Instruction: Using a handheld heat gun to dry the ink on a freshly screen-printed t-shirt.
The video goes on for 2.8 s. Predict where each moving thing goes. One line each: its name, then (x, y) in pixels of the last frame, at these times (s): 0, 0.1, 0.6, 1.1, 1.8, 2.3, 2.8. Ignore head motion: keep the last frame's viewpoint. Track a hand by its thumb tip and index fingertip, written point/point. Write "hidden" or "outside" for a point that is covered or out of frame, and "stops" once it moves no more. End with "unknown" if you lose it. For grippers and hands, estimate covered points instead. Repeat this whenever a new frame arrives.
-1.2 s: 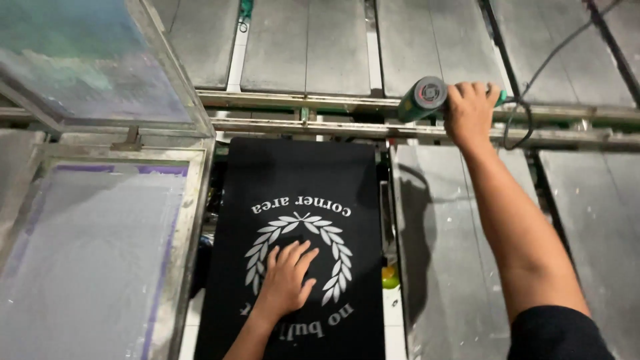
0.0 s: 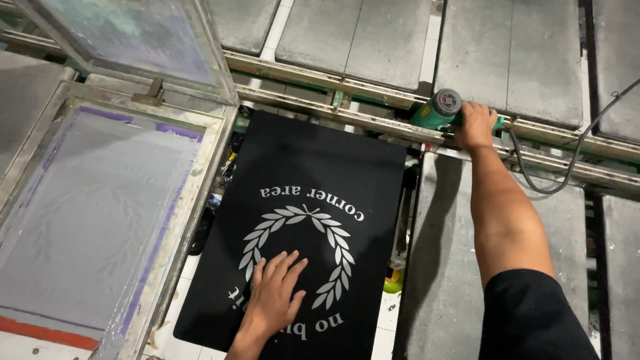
left hand: (302, 292)/(305, 261) (303, 291)/(306, 260) (308, 290)/(311, 260) (309, 292)/(312, 261) (286, 313)/(286, 282) (163, 353)/(156, 323) outside/(0, 330)
right hand: (452, 128)/(458, 106) (451, 128)/(458, 106) (451, 133)/(463, 113) (457, 130)/(475, 105) (387, 206)/(397, 186) (262, 297)/(266, 306) outside/(160, 337)

